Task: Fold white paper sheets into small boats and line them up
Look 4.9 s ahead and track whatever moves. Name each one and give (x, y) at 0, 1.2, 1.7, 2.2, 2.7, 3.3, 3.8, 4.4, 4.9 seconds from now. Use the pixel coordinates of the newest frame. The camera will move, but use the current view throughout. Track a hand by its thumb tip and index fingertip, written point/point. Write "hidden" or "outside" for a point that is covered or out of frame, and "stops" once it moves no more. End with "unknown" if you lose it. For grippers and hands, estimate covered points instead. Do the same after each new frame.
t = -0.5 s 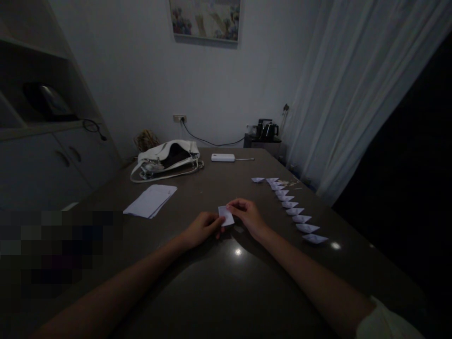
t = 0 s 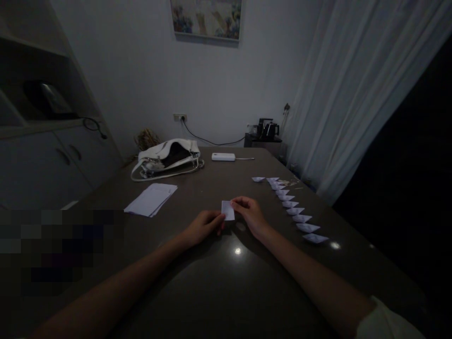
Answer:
small folded white paper: (228, 211) (225, 220) (224, 228) stops
left hand: (227, 214)/(222, 230) (221, 213)/(218, 213) (225, 226)/(228, 225) stops
right hand: (230, 204)/(231, 204) (229, 215)/(231, 224) (230, 218)/(231, 218) (230, 224)/(230, 225) (229, 233)/(229, 232) (230, 224)/(233, 224) (228, 239)/(229, 237) (229, 231)/(229, 230) (230, 223)/(232, 222)

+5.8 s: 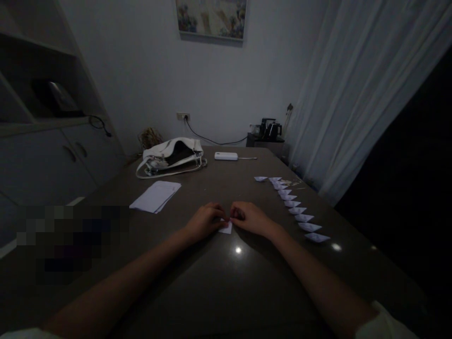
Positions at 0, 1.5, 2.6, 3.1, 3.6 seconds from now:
left hand: (227, 224)/(230, 222) (225, 220)/(223, 217) stops
right hand: (233, 221)/(232, 217) (228, 233)/(229, 225) (233, 224)/(232, 220) (227, 233)/(230, 218) (229, 223)/(228, 219)

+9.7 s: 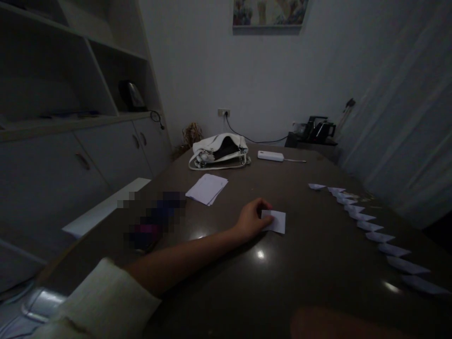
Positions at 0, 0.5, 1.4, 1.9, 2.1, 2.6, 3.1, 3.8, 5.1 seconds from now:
small folded white paper: (274, 221) (272, 220) (278, 225) (273, 235) (278, 241) (282, 241) stops
left hand: (271, 219)/(270, 210) (269, 214)/(269, 209) (272, 222)/(270, 220) (270, 231)/(264, 225) (273, 235)/(269, 232) (274, 239)/(285, 235) (277, 243)/(283, 245) stops

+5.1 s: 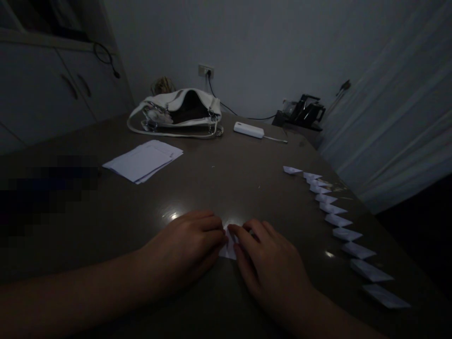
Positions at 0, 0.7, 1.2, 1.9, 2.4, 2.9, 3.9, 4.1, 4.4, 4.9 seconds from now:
small folded white paper: (230, 244) (229, 244) (229, 242) (231, 240) (226, 242) (227, 241) (236, 250) (237, 251) (239, 261) (237, 263)
left hand: (221, 247)/(227, 250) (221, 247)/(228, 249) (222, 246)/(227, 249) (224, 238)/(227, 244) (230, 225)/(225, 222) (217, 235)/(210, 238) (224, 259)/(229, 254) (226, 259)/(231, 256) (229, 267)/(236, 265) (230, 269)/(238, 261)
right hand: (239, 245)/(229, 231) (238, 246)/(229, 231) (243, 252)/(228, 230) (246, 260)/(228, 251) (246, 260)/(229, 254) (243, 262)/(230, 259) (247, 231)/(257, 234) (246, 235)/(252, 234) (246, 238)/(249, 239) (249, 254)/(246, 255)

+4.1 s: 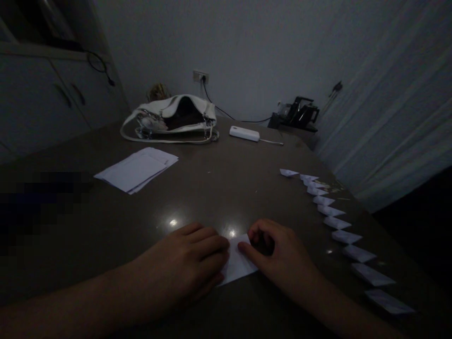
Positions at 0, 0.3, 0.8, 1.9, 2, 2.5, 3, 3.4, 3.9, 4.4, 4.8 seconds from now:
small folded white paper: (235, 261) (237, 272) (236, 274) (235, 276) (235, 276) (235, 275) (234, 275) (235, 276) (236, 277) (237, 277) (239, 277)
left hand: (224, 271)/(229, 267) (227, 280)/(234, 277) (228, 282)/(237, 273) (224, 278)/(236, 277) (224, 278)/(237, 277) (224, 279)/(232, 285) (224, 280)/(234, 288) (223, 282)/(234, 284) (222, 284)/(238, 282) (223, 285)/(240, 281) (223, 285)/(236, 288)
right hand: (244, 243)/(250, 241) (245, 247)/(248, 248) (248, 263)/(244, 265) (247, 272)/(237, 269) (247, 274)/(239, 269) (244, 274)/(239, 274) (244, 273)/(242, 281) (244, 274)/(241, 280) (244, 273)/(242, 278) (245, 268)/(238, 267) (239, 249)/(240, 252)

